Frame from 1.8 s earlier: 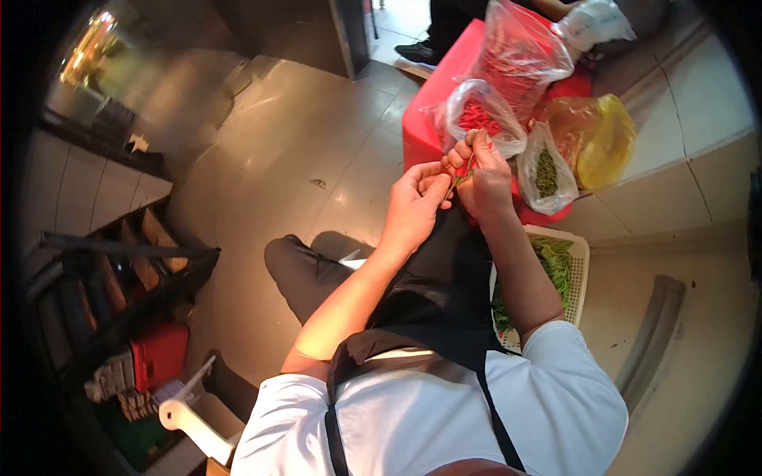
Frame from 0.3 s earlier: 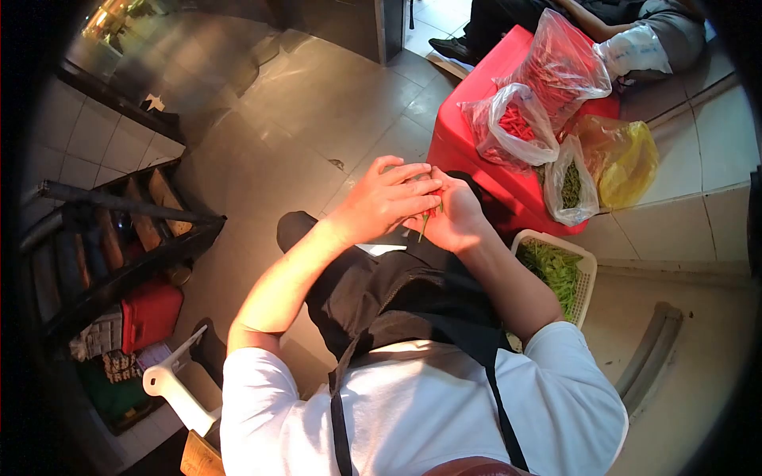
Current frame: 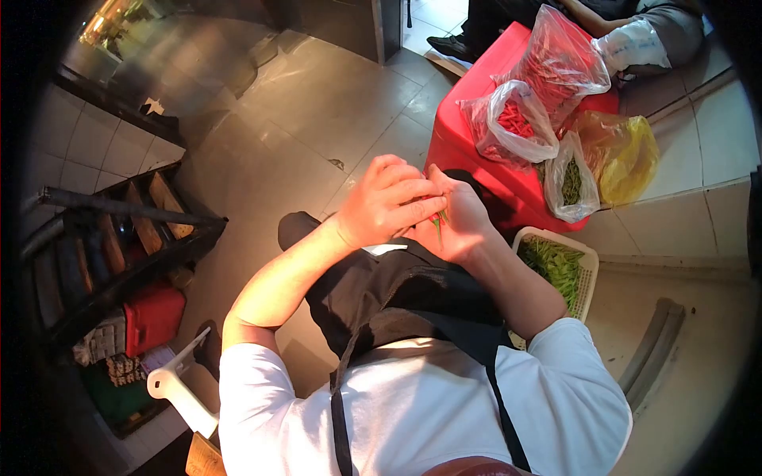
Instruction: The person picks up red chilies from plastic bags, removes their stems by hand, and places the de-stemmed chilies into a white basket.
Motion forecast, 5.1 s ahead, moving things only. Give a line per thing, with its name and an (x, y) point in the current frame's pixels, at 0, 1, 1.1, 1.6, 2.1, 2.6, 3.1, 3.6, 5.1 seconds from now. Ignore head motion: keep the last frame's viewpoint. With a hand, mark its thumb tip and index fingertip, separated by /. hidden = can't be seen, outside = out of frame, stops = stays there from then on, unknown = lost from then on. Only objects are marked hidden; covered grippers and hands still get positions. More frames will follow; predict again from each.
bunch of red chilies: (436, 214) (383, 168) (384, 168) (390, 172) (378, 175) (382, 179) (387, 184) (390, 189) (405, 209)
left hand: (424, 218)/(439, 201) (366, 160)/(376, 149) (366, 161)/(377, 149) (379, 167)/(390, 158) (365, 157)/(376, 150) (385, 173)/(395, 174) (398, 188)/(401, 196) (400, 197)/(404, 200) (416, 212)/(416, 222)
right hand: (433, 163)/(398, 173) (397, 189)/(410, 171) (396, 189)/(406, 173) (404, 178)/(410, 170) (394, 194)/(399, 188) (415, 194)/(414, 184) (414, 191)/(416, 188) (413, 192)/(410, 191) (411, 196)/(410, 196)

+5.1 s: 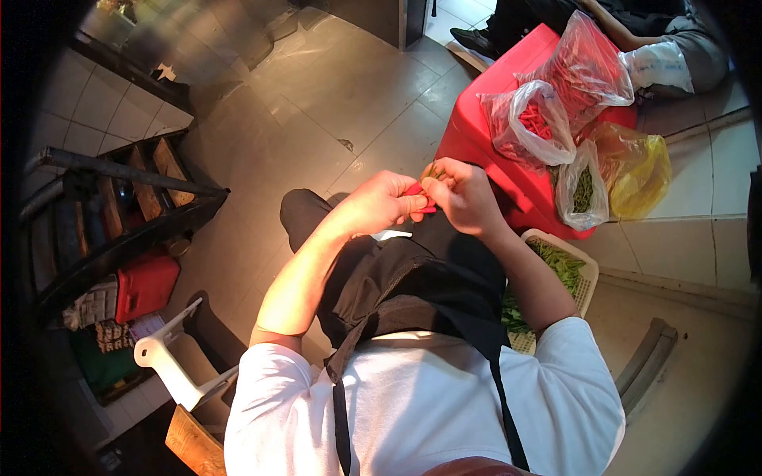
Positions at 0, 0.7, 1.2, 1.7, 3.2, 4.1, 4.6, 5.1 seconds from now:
bunch of red chilies: (419, 195) (477, 184) hidden hidden hidden hidden hidden hidden
handful of red chilies: hidden hidden hidden hidden (614, 172) (622, 173) (633, 173) (553, 171)
clear bag of green stems: (582, 188) (582, 188) (586, 188) (596, 190) (601, 185) stops
left hand: (429, 200)/(428, 210) (482, 189)/(481, 197) (537, 118)/(537, 111) (586, 199)/(573, 188) (508, 212)/(509, 204) (473, 201)/(481, 197) (484, 204)/(488, 200) (530, 167)/(536, 146)
right hand: (426, 183)/(425, 183) (590, 186)/(593, 178) (594, 188)/(599, 186) (606, 200)/(602, 198) (587, 158)/(591, 144) (632, 150)/(629, 153) (646, 159)/(638, 159) (554, 179)/(548, 191)

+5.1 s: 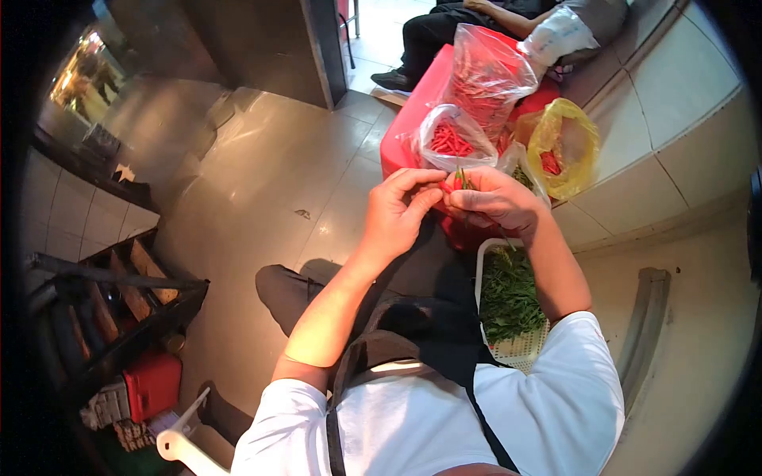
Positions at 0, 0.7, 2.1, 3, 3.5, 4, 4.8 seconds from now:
handful of red chilies: (457, 187) (524, 182) (522, 177) (499, 189) (509, 177) (542, 176) (515, 184)
single red chili: (443, 187) (448, 180) (464, 181) (471, 157) (469, 172) (474, 150) hidden
left hand: (436, 191)/(436, 170) (442, 181)/(447, 176) (464, 183)/(463, 184) (467, 146)/(473, 147) (474, 174)/(473, 175) (473, 158)/(471, 148) (498, 176)/(498, 176)
right hand: (456, 194)/(457, 206) (508, 182)/(510, 190) (503, 175)/(499, 185) (479, 187)/(479, 193) (487, 170)/(484, 174) (523, 167)/(524, 172) (524, 149)/(503, 153)

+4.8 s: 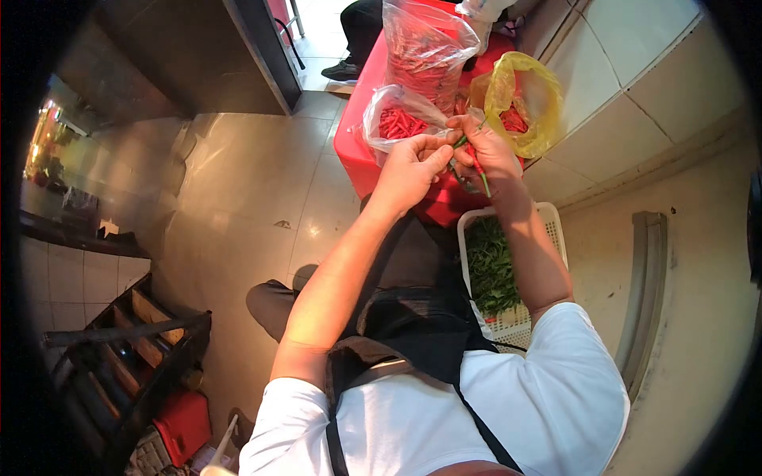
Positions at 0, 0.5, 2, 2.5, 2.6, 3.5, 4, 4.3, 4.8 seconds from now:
handful of red chilies: (470, 155) (441, 167) (476, 162) (436, 170) (428, 172) (455, 165) (463, 165) (466, 164) (444, 166)
single green chili: (458, 143) (408, 145) (394, 133) stops
left hand: (449, 150)/(450, 150) (392, 154)/(389, 153) (467, 184)/(460, 160) (440, 173)/(440, 161) (418, 155)/(416, 148) (423, 163)/(419, 158) (429, 122)/(427, 104) (446, 171)/(437, 152) (410, 179)/(404, 173)
right hand: (472, 115)/(450, 125) (421, 135)/(416, 137) (489, 113)/(476, 130) (443, 138)/(427, 152) (435, 145)/(423, 160) (455, 144)/(450, 148) (501, 132)/(494, 139) (477, 132)/(466, 136) (463, 126)/(454, 133)

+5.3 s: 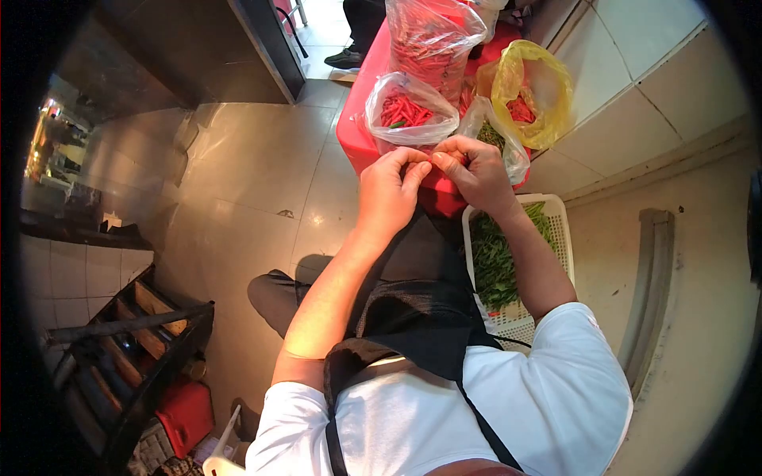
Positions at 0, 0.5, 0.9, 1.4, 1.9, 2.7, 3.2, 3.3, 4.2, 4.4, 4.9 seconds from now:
handful of red chilies: (458, 158) (489, 150) (505, 146) (429, 162) (423, 168) (495, 150) (529, 139) (523, 140) (533, 135) (488, 102) (430, 141)
single red chili: (426, 158) (413, 113) hidden hidden hidden hidden hidden hidden hidden hidden hidden
left hand: (425, 164)/(421, 160) (409, 112)/(407, 108) (440, 135)/(434, 117) (406, 161)/(404, 145) (408, 161)/(402, 153) (489, 130)/(481, 122) (497, 131)/(494, 122) (500, 132)/(498, 122) (502, 144)/(492, 141) (489, 153)/(480, 149) (431, 162)/(419, 138)
right hand: (439, 156)/(438, 155) (491, 135)/(495, 139) (512, 116)/(500, 128) (444, 128)/(427, 132) (433, 135)/(413, 135) (495, 132)/(491, 116) (519, 130)/(514, 134) (511, 132)/(508, 138) (522, 130)/(517, 133) (476, 99)/(481, 101) (446, 107)/(417, 117)

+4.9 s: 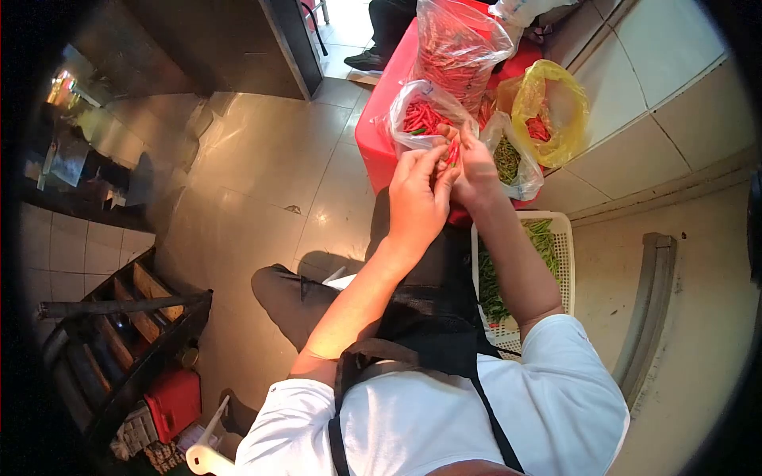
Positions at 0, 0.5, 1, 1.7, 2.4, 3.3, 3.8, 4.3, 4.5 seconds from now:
handful of red chilies: (452, 151) (399, 162) (376, 163) (336, 179) (362, 174) (363, 214) (355, 221) (352, 197) (357, 205)
left hand: (454, 172)/(444, 148) (397, 169)/(386, 146) (377, 173)/(372, 160) (332, 177)/(341, 166) (357, 178)/(369, 171) (375, 214)/(379, 215) (374, 222)/(376, 224) (357, 203)/(367, 207) (354, 205)/(366, 203)
right hand: (469, 120)/(441, 126) (440, 143)/(398, 139) (400, 157)/(382, 148) (368, 176)/(361, 174) (470, 164)/(473, 150) (383, 208)/(379, 199) (365, 209)/(362, 200) (356, 188)/(354, 183) (353, 172)/(354, 165)

